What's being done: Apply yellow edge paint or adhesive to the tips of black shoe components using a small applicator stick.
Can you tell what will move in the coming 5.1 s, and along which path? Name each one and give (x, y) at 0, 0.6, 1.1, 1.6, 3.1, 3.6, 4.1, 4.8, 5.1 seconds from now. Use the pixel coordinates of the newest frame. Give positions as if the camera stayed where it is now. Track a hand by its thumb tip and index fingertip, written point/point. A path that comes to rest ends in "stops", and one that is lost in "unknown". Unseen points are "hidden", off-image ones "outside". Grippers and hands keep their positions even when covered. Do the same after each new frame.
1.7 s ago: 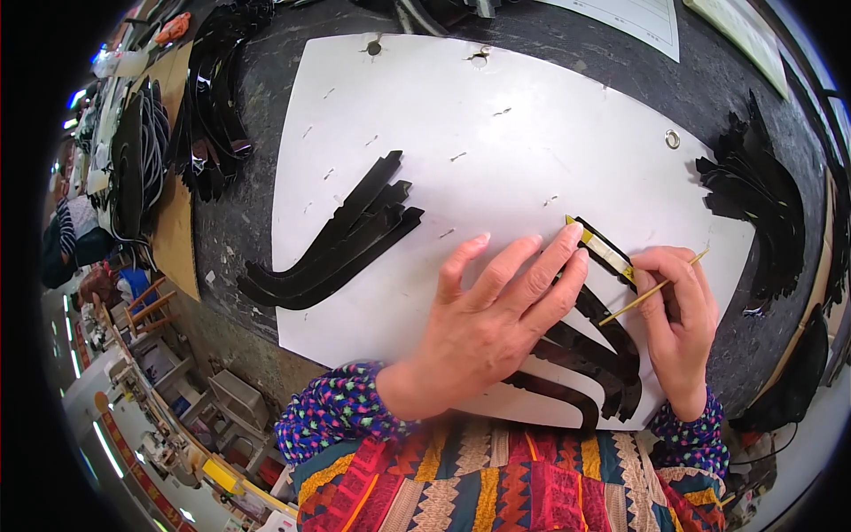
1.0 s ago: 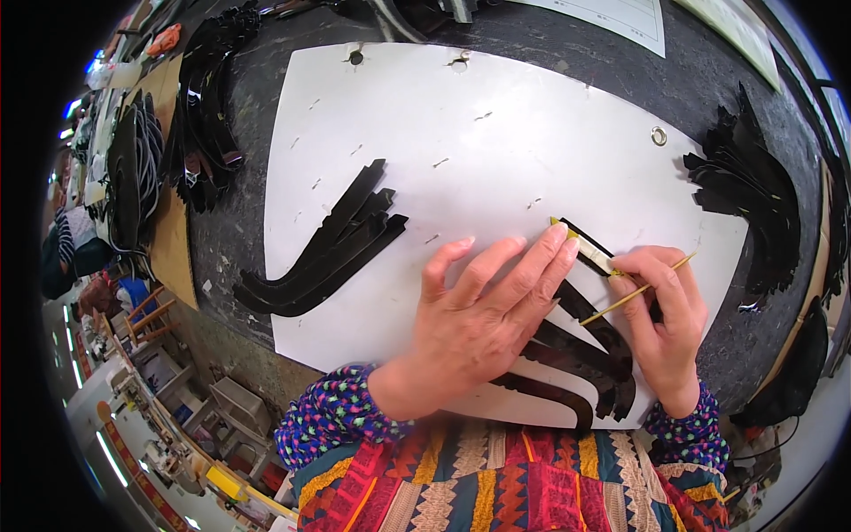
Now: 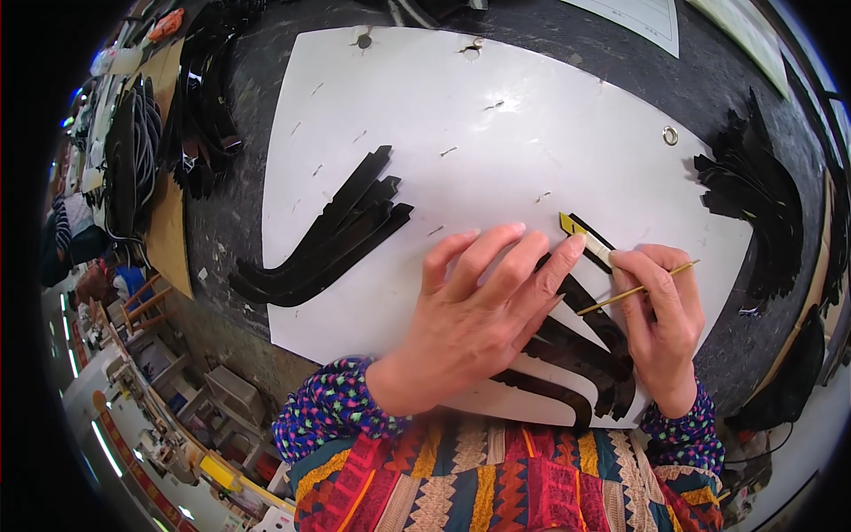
thin gold applicator stick: (637, 289) (637, 287) (639, 289) (640, 293) (656, 241) (652, 232) (644, 282) (647, 274) (645, 293)
left hand: (533, 293)/(570, 246) (535, 292)/(570, 245) (539, 294)/(572, 247) (535, 289)/(573, 246) (546, 276)/(587, 245) (546, 277)/(585, 248) (544, 270)/(588, 239) (509, 312)/(550, 280) (511, 315)/(550, 276)
right hand: (618, 275)/(622, 252) (619, 275)/(622, 251) (621, 275)/(623, 253) (623, 280)/(626, 258) (601, 226)/(598, 218) (600, 222)/(596, 220) (621, 260)/(625, 242) (626, 260)/(630, 244) (624, 272)/(628, 257)

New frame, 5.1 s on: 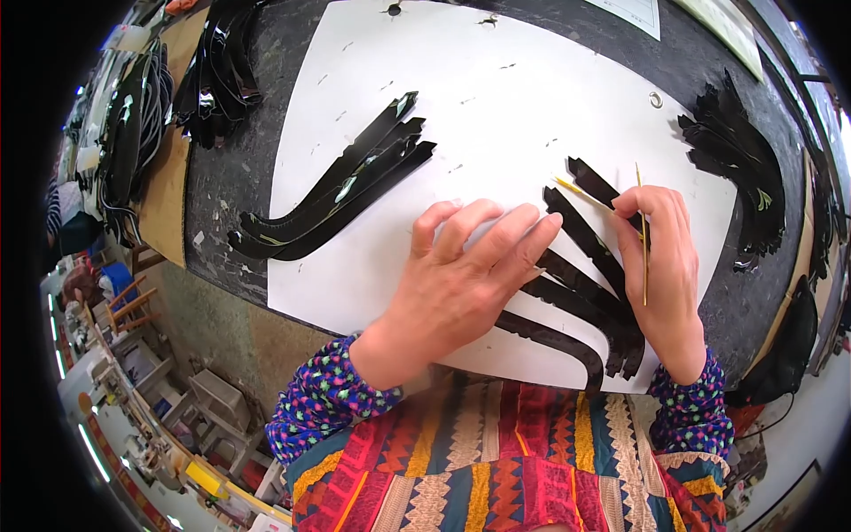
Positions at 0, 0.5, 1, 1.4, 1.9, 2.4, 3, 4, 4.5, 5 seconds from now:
thin gold applicator stick: (642, 235) (627, 267) (627, 268) (626, 268) (620, 266) (615, 271) (613, 271) (649, 285) (629, 218) (624, 224)
yellow and white template strip: (594, 201) (576, 234) (577, 230) (579, 231) (574, 229) (575, 229) (572, 230) (580, 232) stops
left hand: (512, 271)/(550, 222) (507, 274)/(543, 233) (508, 274)/(536, 237) (511, 277)/(539, 239) (510, 272)/(537, 240) (521, 277)/(533, 227) (522, 278)/(517, 246) (513, 259)/(560, 221) (523, 255)/(564, 219) (524, 260)/(563, 220)
right hand: (620, 220)/(623, 200) (602, 248)/(607, 236) (601, 249)/(605, 233) (603, 248)/(605, 232) (594, 249)/(597, 229) (585, 252)/(589, 227) (585, 252)/(588, 229) (622, 255)/(621, 218) (593, 206)/(583, 201) (585, 210)/(577, 205)

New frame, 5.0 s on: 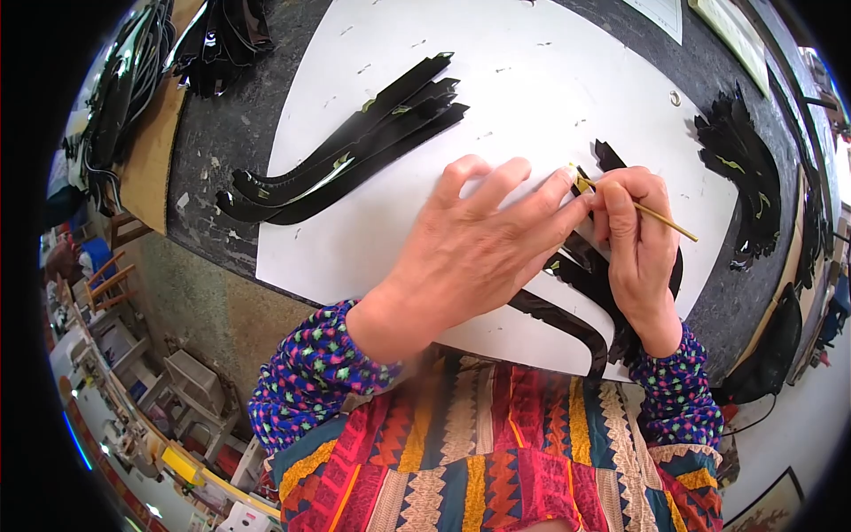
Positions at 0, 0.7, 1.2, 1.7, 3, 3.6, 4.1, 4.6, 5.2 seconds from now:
thin gold applicator stick: (642, 209) (619, 236) (633, 234) (615, 275) stops
yellow and white template strip: (596, 213) (588, 197) (595, 190) (568, 243) (575, 243) stops
left hand: (535, 239)/(580, 200) (527, 249)/(556, 213) (505, 260)/(541, 230) (492, 286)/(534, 255) (507, 266)/(545, 229) (511, 265)/(542, 227) (506, 261)/(553, 240) (505, 257)/(554, 233) (505, 257)/(555, 232)
right hand: (606, 191)/(597, 186) (608, 218)/(614, 204) (616, 211)/(623, 200) (590, 257)/(600, 248) (594, 259)/(604, 249) (592, 258)/(603, 249) (599, 256)/(606, 247) (596, 254)/(603, 245) (601, 262)/(609, 250)

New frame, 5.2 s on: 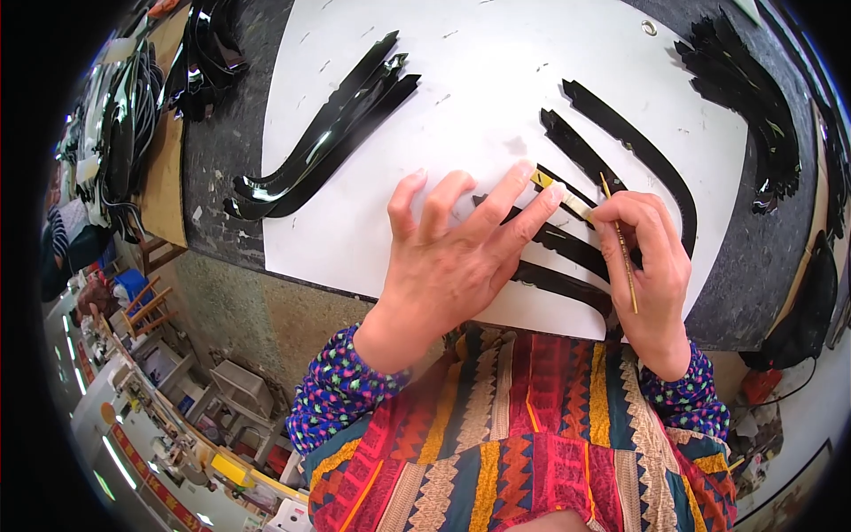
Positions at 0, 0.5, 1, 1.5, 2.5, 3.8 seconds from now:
thin gold applicator stick: (621, 242) (644, 239) (609, 184) (606, 182) (563, 226) (556, 240)
yellow and white template strip: (573, 202) (569, 198) (567, 199) (562, 198) (515, 202) (519, 210)
left hand: (500, 229)/(547, 197) (497, 221)/(543, 186) (502, 224)/(542, 190) (501, 223)/(539, 186) (458, 241)/(478, 207) (467, 247)/(494, 212)
right hand: (602, 223)/(605, 209) (611, 212)/(613, 193) (564, 172)/(554, 175) (559, 174)/(551, 177) (536, 218)/(536, 204) (538, 226)/(532, 210)

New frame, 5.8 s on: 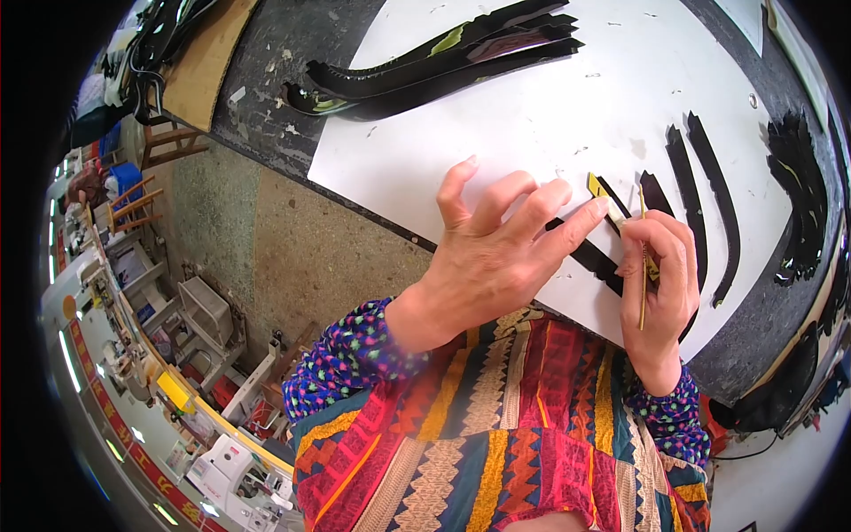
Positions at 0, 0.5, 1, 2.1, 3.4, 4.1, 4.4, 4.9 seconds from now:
thin gold applicator stick: (644, 257) (644, 256) (642, 250) (640, 248) (659, 253) (668, 212) (666, 220) (664, 229)
yellow and white template strip: (617, 214) (617, 211) (619, 211) (613, 200) (621, 192) (621, 202) (623, 207) (623, 209)
left hand: (549, 232)/(593, 208) (548, 229)/(594, 207) (539, 218)/(591, 198) (537, 217)/(592, 193) (543, 203)/(597, 192) (552, 215)/(601, 202) (559, 222)/(600, 203) (562, 233)/(599, 213)
right hand: (625, 239)/(631, 223) (626, 237)/(632, 222) (626, 230)/(634, 214) (624, 223)/(632, 207) (647, 233)/(656, 218) (639, 190)/(617, 188) (636, 195)/(614, 194) (638, 207)/(616, 206)

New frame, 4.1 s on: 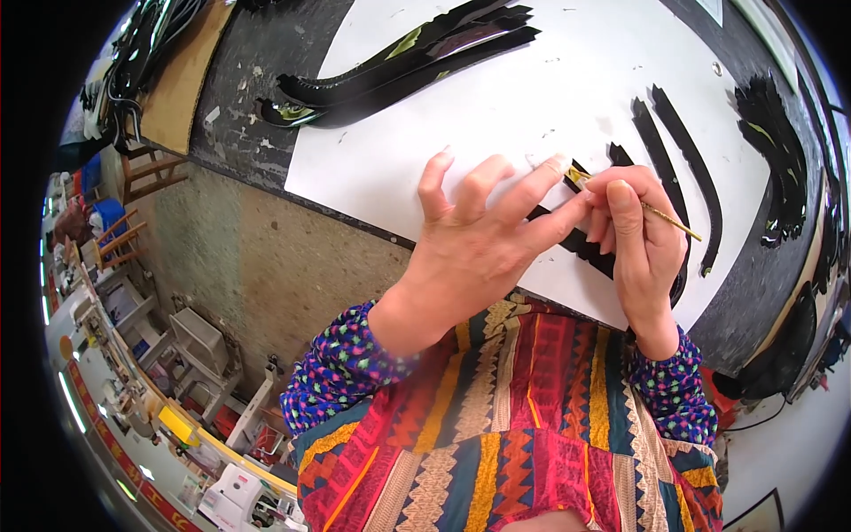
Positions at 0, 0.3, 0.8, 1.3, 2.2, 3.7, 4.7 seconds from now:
thin gold applicator stick: (644, 205) (641, 213) (640, 222) (640, 225) (657, 215) (625, 255) (618, 261)
yellow and white template strip: (596, 198) (599, 204) (598, 205) (597, 207) (600, 200) (580, 214) (580, 219)
left hand: (527, 218)/(575, 200) (534, 224)/(574, 201) (538, 235)/(574, 211) (541, 238)/(574, 213) (537, 218)/(584, 197) (528, 260)/(546, 233) (524, 253)/(552, 219)
right hand: (611, 186)/(590, 185) (609, 191)/(587, 192) (612, 203)/(590, 204) (614, 206)/(591, 207) (628, 199)/(622, 186) (609, 234)/(606, 223) (599, 238)/(603, 228)

